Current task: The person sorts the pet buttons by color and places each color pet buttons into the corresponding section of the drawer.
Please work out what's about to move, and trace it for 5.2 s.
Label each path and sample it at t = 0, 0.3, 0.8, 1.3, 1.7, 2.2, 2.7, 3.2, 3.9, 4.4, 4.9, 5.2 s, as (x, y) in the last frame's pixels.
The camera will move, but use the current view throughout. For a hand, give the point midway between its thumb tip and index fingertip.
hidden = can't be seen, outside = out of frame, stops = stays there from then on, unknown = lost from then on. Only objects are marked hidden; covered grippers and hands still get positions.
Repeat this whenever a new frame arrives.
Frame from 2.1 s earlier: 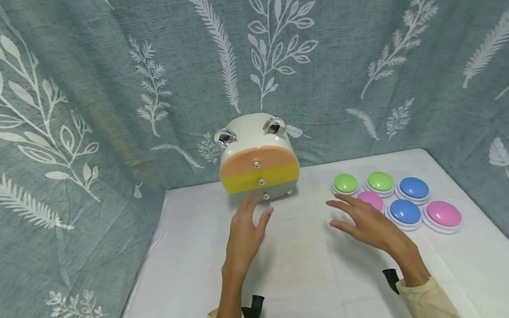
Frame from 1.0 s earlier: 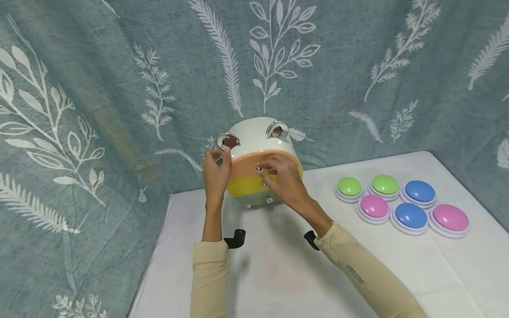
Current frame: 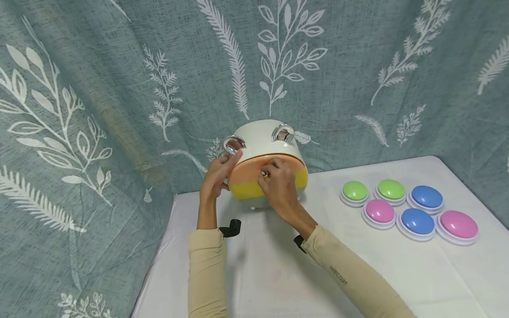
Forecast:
orange drawer: (266, 169) (267, 176) (269, 181) (270, 182) (266, 186) stops
green pet button: (355, 192) (355, 192) (355, 192) (355, 192) (353, 191) (352, 191) (352, 191) (341, 173) (271, 159) (247, 169) (242, 176) (243, 177)
right hand: (250, 172) (250, 182) (254, 192) (254, 194) (313, 159) (331, 189) (332, 190) (325, 172) (255, 159) (237, 174) (230, 176) (233, 180)

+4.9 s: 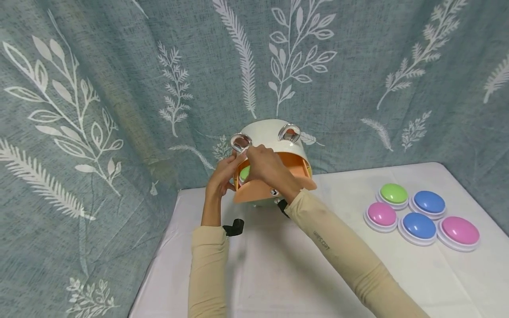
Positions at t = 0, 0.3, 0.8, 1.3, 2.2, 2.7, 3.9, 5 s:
green pet button: (393, 195) (393, 195) (393, 195) (393, 195) (390, 191) (367, 163) (286, 164) (282, 172)
right hand: (236, 173) (239, 177) (269, 163) (347, 163) (372, 190) (348, 162) (270, 161) (269, 172)

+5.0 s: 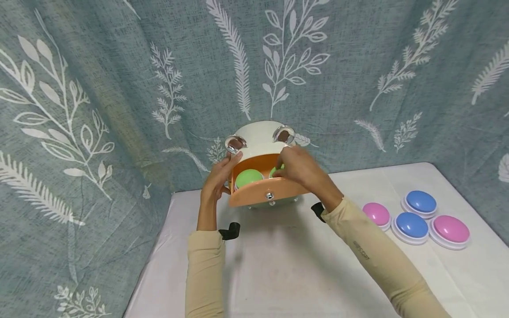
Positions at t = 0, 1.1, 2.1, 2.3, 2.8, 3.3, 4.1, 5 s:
orange drawer: (268, 185) (267, 171) (267, 166) stops
yellow drawer: hidden (261, 188) (261, 188) (261, 188) (266, 185) (268, 188) (269, 199) (269, 200)
green pet button: (278, 174) (278, 158) hidden hidden hidden hidden hidden hidden
right hand: (264, 173) (252, 179) (253, 174) (252, 173) (254, 188) (257, 195) (255, 213) (255, 214)

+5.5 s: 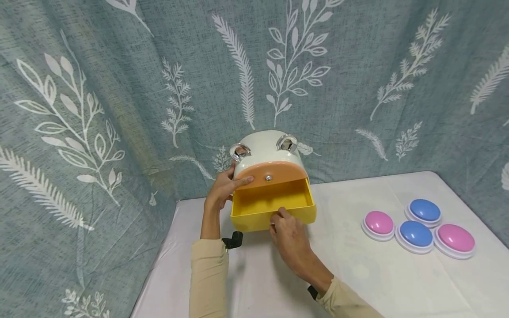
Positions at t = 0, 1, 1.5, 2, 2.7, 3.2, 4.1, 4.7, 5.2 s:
pink pet button: (379, 224) (375, 222) (373, 221) (372, 222) (344, 195) (297, 188) (253, 205) stops
right hand: (258, 222) (349, 206) (355, 217) (352, 219) (325, 191) (280, 188) (239, 205) (237, 204) (246, 196)

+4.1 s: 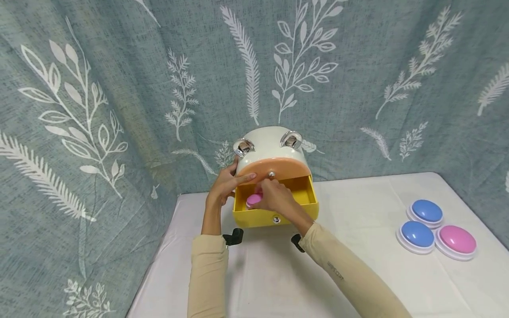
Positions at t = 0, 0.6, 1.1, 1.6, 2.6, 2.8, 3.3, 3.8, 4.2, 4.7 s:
pink pet button: (457, 241) (457, 241) (457, 241) (457, 241) (451, 236) (450, 235) (452, 221) (396, 194) (328, 184) (293, 188)
right hand: (242, 201) (240, 200) (249, 192) (347, 179) unknown

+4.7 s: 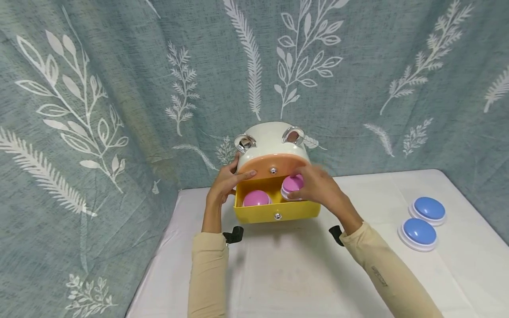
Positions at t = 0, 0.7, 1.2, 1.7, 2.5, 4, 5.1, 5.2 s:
yellow drawer: (277, 201) (277, 201) (277, 201) (277, 201) (277, 199) (274, 185) stops
pink pet button: (295, 185) (292, 195) (291, 197) (294, 195) (294, 195) hidden hidden hidden
right hand: (278, 187) (280, 196) (278, 200) (275, 189) (264, 213) (263, 190) (292, 168) (292, 167)

